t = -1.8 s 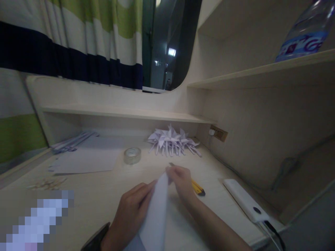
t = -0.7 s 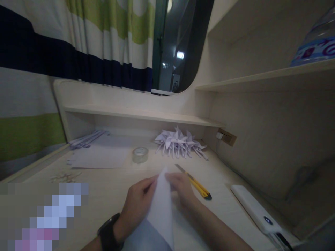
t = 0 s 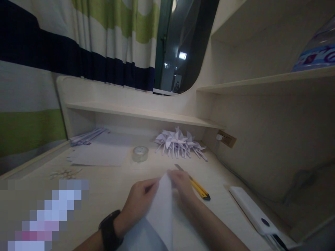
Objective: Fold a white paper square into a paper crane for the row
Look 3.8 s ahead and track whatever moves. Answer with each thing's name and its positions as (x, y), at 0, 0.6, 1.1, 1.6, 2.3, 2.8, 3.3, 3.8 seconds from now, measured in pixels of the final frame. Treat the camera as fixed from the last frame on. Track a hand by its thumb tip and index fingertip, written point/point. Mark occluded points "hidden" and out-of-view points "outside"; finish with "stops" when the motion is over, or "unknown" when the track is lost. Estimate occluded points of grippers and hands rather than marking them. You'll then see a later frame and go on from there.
white paper sheet: (157, 220) (155, 214) (155, 212) (153, 208) (151, 208) (150, 206) (143, 206) (140, 190)
left hand: (159, 182)/(166, 176) (153, 177)/(159, 171) (151, 173)/(156, 168) (148, 170)/(153, 165) (150, 166)/(150, 175) (149, 165)/(149, 172) (146, 164)/(146, 169) (135, 157)/(135, 162)
right hand: (168, 171)/(169, 182) (161, 177)/(164, 191) (159, 180)/(162, 193) (160, 180)/(164, 194) (157, 187)/(161, 198) (154, 188)/(158, 198) (154, 194)/(161, 203) (168, 206)/(171, 210)

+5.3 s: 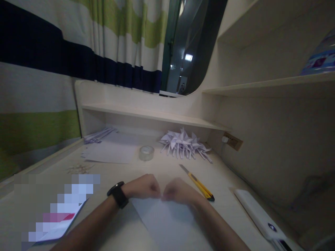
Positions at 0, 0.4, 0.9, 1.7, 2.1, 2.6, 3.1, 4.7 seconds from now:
white paper sheet: (165, 220) (172, 216) (174, 209) (162, 214) (161, 208) (175, 200) (163, 192) (155, 190)
left hand: (158, 195)/(156, 202) (151, 196)/(150, 203) (146, 181)/(141, 189) (151, 190)/(150, 195) (148, 187)/(148, 191) (147, 182)/(145, 187) (156, 176)/(158, 183) (151, 170)/(154, 174)
right hand: (163, 199)/(164, 201) (171, 197)/(171, 198) (173, 193)/(173, 193) (179, 196)/(178, 197) (174, 181)/(171, 182) (173, 185)/(178, 188) (167, 175)/(167, 176) (158, 189)/(160, 172)

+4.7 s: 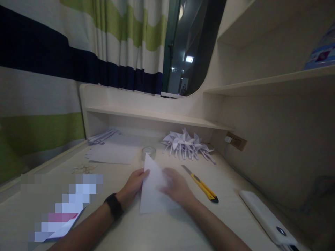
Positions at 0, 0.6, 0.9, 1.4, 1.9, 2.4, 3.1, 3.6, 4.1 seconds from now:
white paper sheet: (157, 191) (158, 191) (158, 188) (160, 203) (162, 208) (162, 212) (165, 222) (155, 202) (166, 198)
left hand: (153, 170)/(156, 174) (155, 175)/(157, 176) (153, 172)/(155, 174) (159, 180)/(162, 182) (154, 170)/(154, 177) (154, 170)/(154, 175) (160, 180)/(158, 186) (150, 168)/(147, 172) (155, 171)/(154, 177)
right hand: (160, 190)/(162, 173) (166, 181)/(165, 181) (167, 180)/(167, 180) (166, 182)/(167, 185) (165, 187)/(165, 190) (163, 187)/(164, 191) (163, 188)/(163, 192) (174, 191)/(174, 194) (168, 179)/(167, 181)

